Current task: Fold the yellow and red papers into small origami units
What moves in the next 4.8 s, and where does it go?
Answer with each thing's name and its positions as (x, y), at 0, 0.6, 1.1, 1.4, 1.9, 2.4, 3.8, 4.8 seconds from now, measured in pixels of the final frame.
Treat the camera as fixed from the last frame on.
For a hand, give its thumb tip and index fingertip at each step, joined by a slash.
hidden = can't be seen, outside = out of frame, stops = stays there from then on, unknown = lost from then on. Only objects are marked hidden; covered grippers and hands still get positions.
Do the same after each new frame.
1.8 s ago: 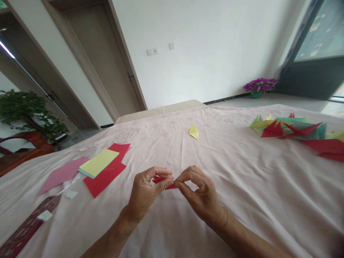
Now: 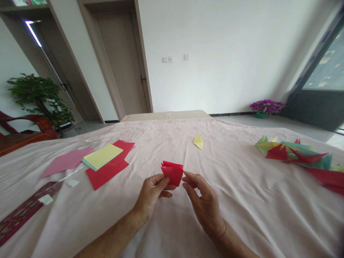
red folded origami paper: (173, 173) (175, 177) (181, 183) (181, 180) (180, 180) (178, 179) (179, 174) (177, 177)
left hand: (171, 177)/(173, 177) (170, 178)/(171, 181) (175, 180)/(174, 182) (176, 181)/(175, 185) (176, 182)/(174, 181) (172, 177)/(170, 179) (176, 182)/(173, 181) (179, 184)/(181, 183)
right hand: (187, 183)/(184, 173) (183, 186)/(180, 175) (188, 178)/(185, 171) (190, 175)/(189, 168) (195, 182)/(185, 176) (186, 192)/(186, 194) (184, 185)/(182, 180) (184, 185)/(181, 186)

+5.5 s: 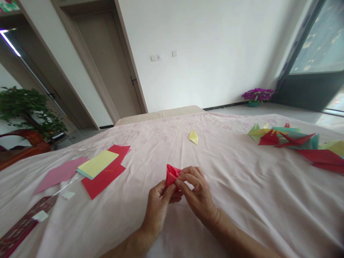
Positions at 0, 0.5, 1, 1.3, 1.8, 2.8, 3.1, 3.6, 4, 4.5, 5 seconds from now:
red folded origami paper: (173, 176) (173, 177) (174, 177) (175, 180) (176, 183) (174, 182) (168, 176) (170, 177) (168, 183) (165, 185) (168, 180)
left hand: (177, 183)/(179, 181) (174, 181)/(177, 181) (177, 183)/(179, 182) (178, 184)/(179, 185) (179, 186)/(179, 191) (180, 187)/(179, 191) (170, 176)/(173, 179) (171, 179)/(175, 183) (165, 173)/(167, 181) (159, 170)/(158, 184) (145, 164)/(158, 161)
right hand: (178, 180)/(177, 185) (182, 175)/(182, 180) (178, 176)/(177, 181) (179, 179)/(180, 183) (180, 175)/(179, 183) (178, 179)/(177, 184) (180, 179)/(177, 178) (175, 181)/(176, 183) (174, 183)/(174, 189) (167, 187)/(174, 196) (171, 184)/(176, 194)

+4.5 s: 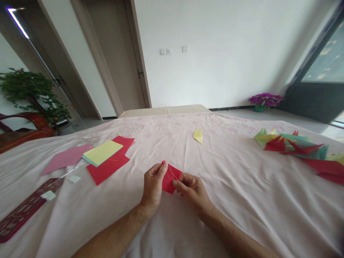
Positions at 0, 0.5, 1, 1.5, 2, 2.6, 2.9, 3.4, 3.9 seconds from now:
red folded origami paper: (171, 178) (174, 174) (173, 166) (173, 173) (177, 173) (175, 173) (176, 167) (174, 161) (173, 158)
left hand: (167, 164)/(164, 177) (153, 157)/(164, 155) (170, 171)/(174, 173) (169, 173)/(174, 178) (172, 175)/(175, 178) (172, 175)/(177, 177) (171, 168)/(174, 171) (172, 165)/(175, 167) (173, 165)/(176, 166)
right hand: (173, 181)/(179, 190) (177, 178)/(180, 189) (180, 178)/(181, 173) (181, 184)/(178, 171) (184, 184)/(182, 184) (178, 186)/(175, 181) (178, 176)/(178, 181) (179, 161)/(178, 165) (182, 164)/(183, 157)

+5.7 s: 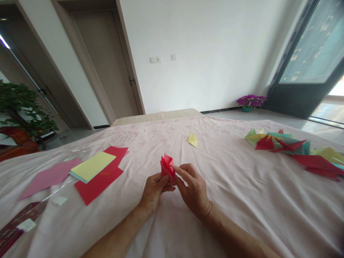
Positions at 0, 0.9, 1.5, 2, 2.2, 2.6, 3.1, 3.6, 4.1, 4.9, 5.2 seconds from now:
red folded origami paper: (168, 167) (171, 170) (170, 170) (171, 171) (173, 175) (170, 169) (172, 171) (174, 174) (171, 172) (172, 173) (170, 170)
left hand: (170, 175)/(173, 174) (172, 178)/(175, 179) (169, 175)/(171, 177) (171, 176)/(173, 179) (174, 178)/(176, 180) (170, 174)/(172, 176) (172, 176)/(174, 177) (172, 176)/(174, 178) (168, 173)/(170, 178) (169, 172)/(169, 180) (168, 172)/(170, 176)
right hand: (178, 176)/(172, 166) (178, 177)/(175, 176) (178, 179)/(173, 177) (178, 177)/(176, 177) (178, 176)/(178, 181) (186, 166)/(179, 170) (179, 171)/(179, 180) (179, 175)/(177, 180) (178, 180)/(174, 179) (180, 176)/(179, 181) (175, 177)/(174, 174)

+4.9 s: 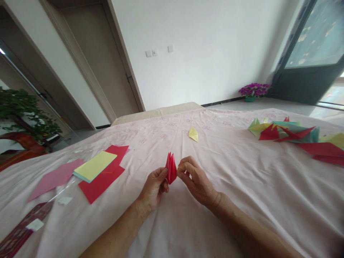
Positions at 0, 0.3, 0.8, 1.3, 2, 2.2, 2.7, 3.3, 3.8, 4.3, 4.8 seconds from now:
red folded origami paper: (171, 169) (169, 167) (168, 167) (168, 167) (169, 171) (168, 169) (168, 175) (167, 180) (171, 171) (172, 172) (172, 176)
left hand: (168, 169)/(169, 176) (167, 168)/(169, 172) (166, 169)/(168, 173) (167, 169)/(169, 173) (168, 172)/(171, 174) (167, 171)/(169, 174) (167, 171)/(168, 171) (167, 169)/(168, 172) (171, 173)/(173, 169) (174, 173)/(177, 171) (168, 169)/(173, 170)
right hand: (179, 172)/(179, 177) (174, 173)/(174, 170) (174, 173)/(173, 173) (175, 174)/(175, 178) (176, 173)/(175, 181) (173, 179)/(171, 176) (175, 179)/(171, 182) (172, 181)/(171, 185) (176, 173)/(176, 178) (179, 169)/(178, 175) (178, 172)/(178, 177)

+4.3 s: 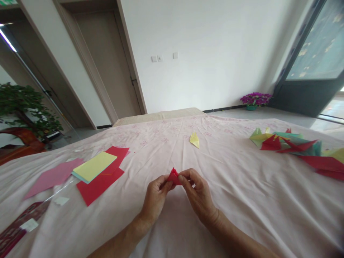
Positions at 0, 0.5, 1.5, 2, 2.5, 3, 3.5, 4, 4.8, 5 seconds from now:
red folded origami paper: (174, 178) (174, 182) (173, 187) (173, 188) (174, 191) (174, 191) (172, 189) (173, 192) (171, 184) (171, 183)
left hand: (175, 180)/(178, 177) (169, 174)/(175, 176) (173, 181)/(170, 179) (172, 179)/(173, 179) (174, 182)/(174, 183) (175, 181)/(174, 183) (172, 180)/(171, 181) (174, 181)/(174, 183) (171, 176)/(170, 178) (171, 176)/(169, 178)
right hand: (181, 176)/(179, 181) (179, 179)/(179, 183) (177, 180)/(178, 184) (177, 180)/(179, 185) (181, 180)/(182, 184) (180, 181)/(180, 182) (178, 181)/(178, 183) (182, 182)/(180, 185) (183, 178)/(181, 177) (177, 182)/(177, 185)

